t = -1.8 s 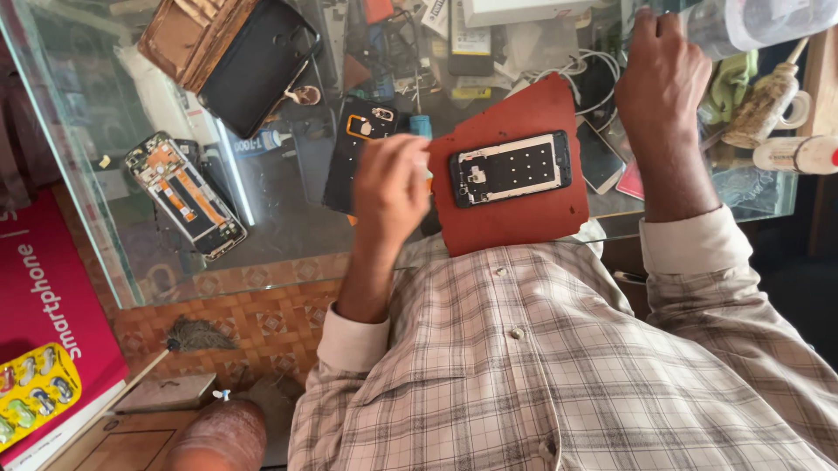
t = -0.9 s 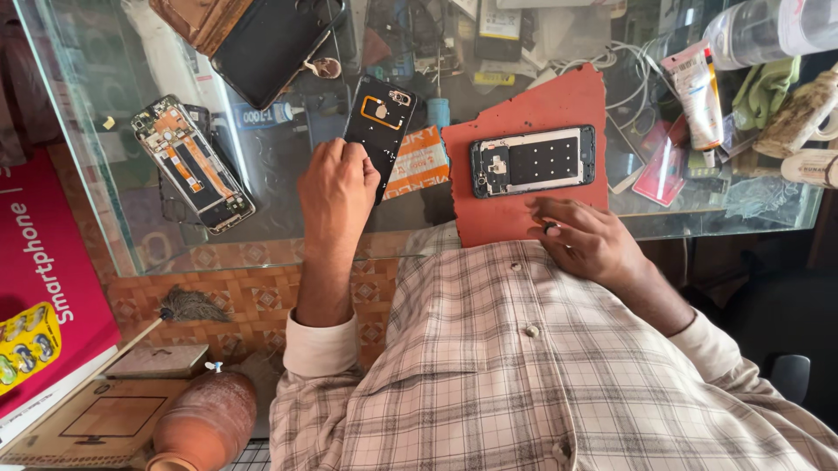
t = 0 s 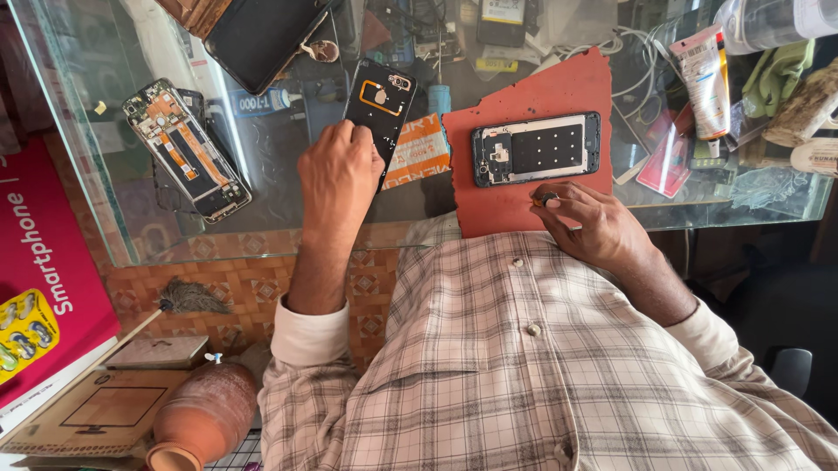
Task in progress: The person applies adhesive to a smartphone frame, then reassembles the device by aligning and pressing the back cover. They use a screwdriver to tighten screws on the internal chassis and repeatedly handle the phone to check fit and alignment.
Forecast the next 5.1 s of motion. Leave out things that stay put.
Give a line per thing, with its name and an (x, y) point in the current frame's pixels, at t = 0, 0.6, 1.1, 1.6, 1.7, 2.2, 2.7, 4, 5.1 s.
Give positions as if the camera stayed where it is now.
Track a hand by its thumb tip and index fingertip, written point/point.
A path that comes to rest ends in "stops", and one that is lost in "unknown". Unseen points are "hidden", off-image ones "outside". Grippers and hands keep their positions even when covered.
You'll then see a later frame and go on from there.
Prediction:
orange precision screwdriver: (543, 201) (586, 215) (559, 218) (544, 225) (539, 223) (531, 178) (532, 181) (527, 185) (522, 191)
left hand: (368, 147)/(363, 146) (491, 206)/(467, 193) (507, 212)/(483, 194) (503, 204)/(480, 192) (504, 201)/(481, 190) (487, 188)/(493, 159) (487, 191)/(499, 163) (363, 123)/(355, 124) (477, 167)/(466, 161)
right hand: (536, 210)/(555, 193) (558, 223)/(612, 208) (543, 220)/(597, 211) (524, 219)/(562, 225) (522, 215)/(554, 225) (528, 183)/(547, 170) (528, 186)/(548, 175) (521, 188)/(533, 184) (514, 193)/(519, 188)

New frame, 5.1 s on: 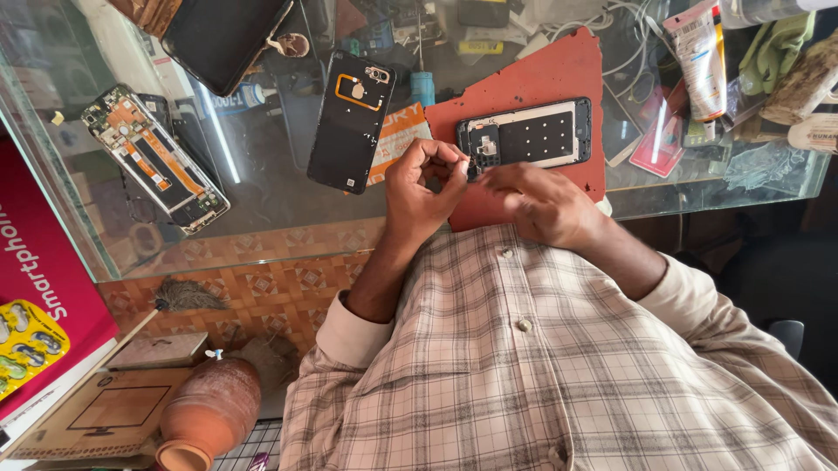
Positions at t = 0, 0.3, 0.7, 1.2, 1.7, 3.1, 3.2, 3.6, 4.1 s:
orange precision screwdriver: (508, 191) (510, 182) (514, 181) (532, 163) (540, 180) (512, 146) (507, 147) (513, 142) (504, 146)
left hand: (463, 164)/(451, 159) (466, 167)/(451, 165) (467, 169)/(451, 166) (479, 178)/(452, 171) (486, 185)/(449, 174) (360, 134)/(362, 121) (340, 123)/(338, 108) (350, 113)/(343, 112) (409, 137)/(403, 133)
right hand: (501, 192)/(503, 190) (506, 177)/(523, 164) (493, 183)/(535, 169) (523, 173)/(575, 160) (526, 185)/(582, 182) (496, 164)/(534, 145) (496, 151)/(518, 139) (499, 142)/(541, 119) (501, 157)/(513, 144)

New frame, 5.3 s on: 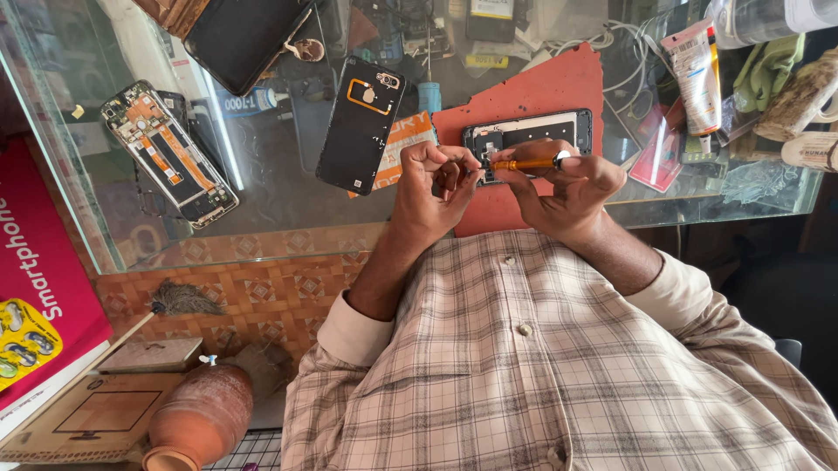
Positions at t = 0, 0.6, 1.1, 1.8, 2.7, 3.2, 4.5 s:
orange precision screwdriver: (521, 164) (492, 132) (488, 130) (481, 127) (478, 135) (503, 115) (515, 204)
left hand: (477, 173)/(441, 157) (465, 138)/(442, 122) (457, 136)/(445, 117) (365, 137)/(364, 127) (372, 139)/(363, 139) (376, 151)/(359, 144) (482, 200)/(459, 188)
right hand: (506, 172)/(565, 160) (496, 140)/(506, 131) (477, 131)/(508, 116) (471, 150)/(501, 126) (464, 151)/(488, 137) (483, 120)/(529, 93) (493, 206)/(540, 196)

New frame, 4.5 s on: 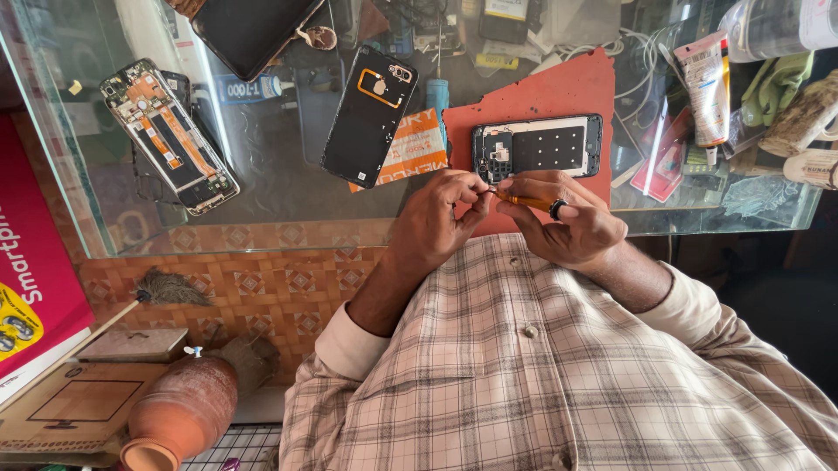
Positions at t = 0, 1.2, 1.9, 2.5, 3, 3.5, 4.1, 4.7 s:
orange precision screwdriver: (529, 201) (501, 162) (496, 160) (496, 159) (495, 153) (550, 182) (530, 160) (531, 121)
left hand: (491, 197)/(470, 183) (456, 166)/(466, 156) (379, 168)/(370, 156) (376, 167)/(371, 168) (369, 156)/(354, 151) (484, 187)/(454, 175) (497, 158)/(484, 141) (484, 148)/(497, 111)
right hand: (503, 204)/(558, 194) (485, 163)/(518, 157) (474, 179)/(517, 152) (472, 166)/(508, 147) (493, 161)/(511, 139) (530, 185)/(604, 181) (528, 161)/(553, 161) (529, 126)/(553, 116)

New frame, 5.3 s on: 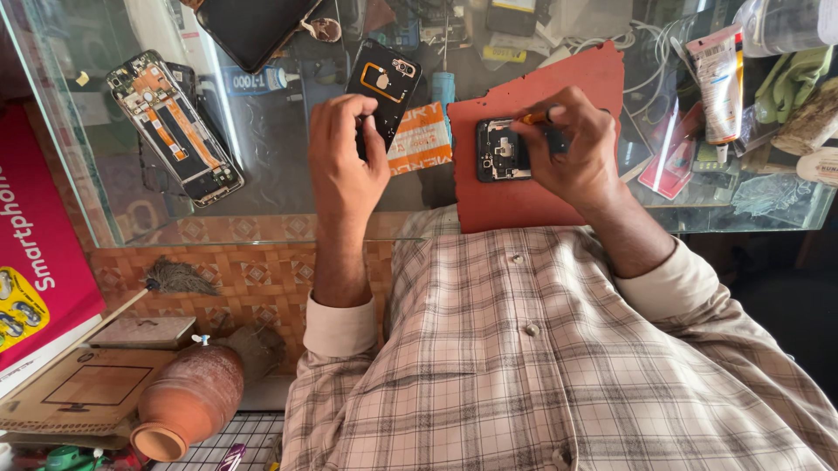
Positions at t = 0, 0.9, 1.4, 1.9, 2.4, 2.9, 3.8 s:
orange precision screwdriver: (534, 118) (542, 118) (530, 117) (535, 184) (520, 194) (507, 187) (503, 181)
left hand: (366, 123)/(365, 108) (388, 123)/(376, 120) (428, 157)/(400, 138) (483, 192)/(450, 173) (484, 188)/(456, 173) (487, 185)/(464, 166) (430, 167)/(434, 156)
right hand: (519, 117)/(560, 99) (509, 115)/(575, 100) (522, 121)/(553, 111) (515, 188)/(579, 181) (502, 202)/(544, 191) (512, 186)/(521, 183) (504, 187)/(513, 182)

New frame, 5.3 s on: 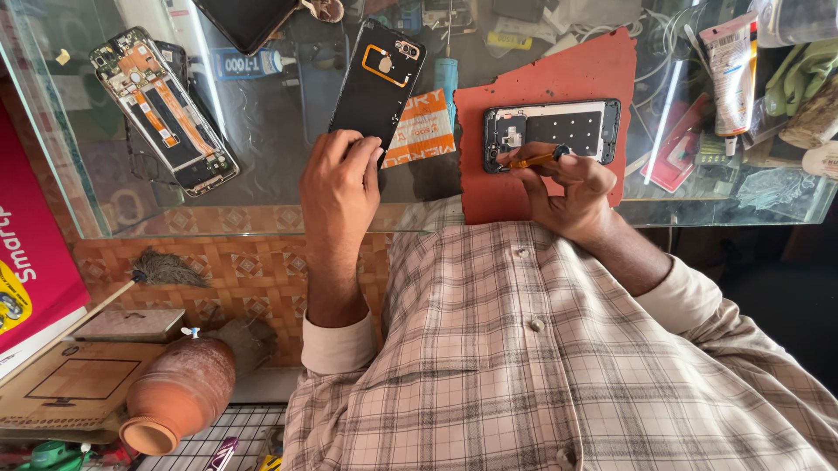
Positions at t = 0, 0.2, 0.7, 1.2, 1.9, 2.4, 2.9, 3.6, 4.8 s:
orange precision screwdriver: (534, 160) (533, 161) (526, 180) (510, 175) (519, 170) (636, 195) (629, 193) (646, 172) (629, 162)
left hand: (376, 151)/(372, 141) (373, 148)/(368, 140) (371, 146)/(365, 140) (389, 153)/(384, 150) (464, 168)/(453, 163) (548, 183)/(527, 168) (563, 181)/(545, 165) (595, 172)/(589, 138) (571, 169)/(582, 128)
right hand: (521, 172)/(558, 161) (521, 172)/(554, 163) (504, 179)/(529, 168) (516, 174)/(520, 168) (498, 175)/(541, 157) (593, 194)/(703, 206) (601, 191)/(699, 206) (621, 178)/(689, 177) (608, 175)/(670, 170)

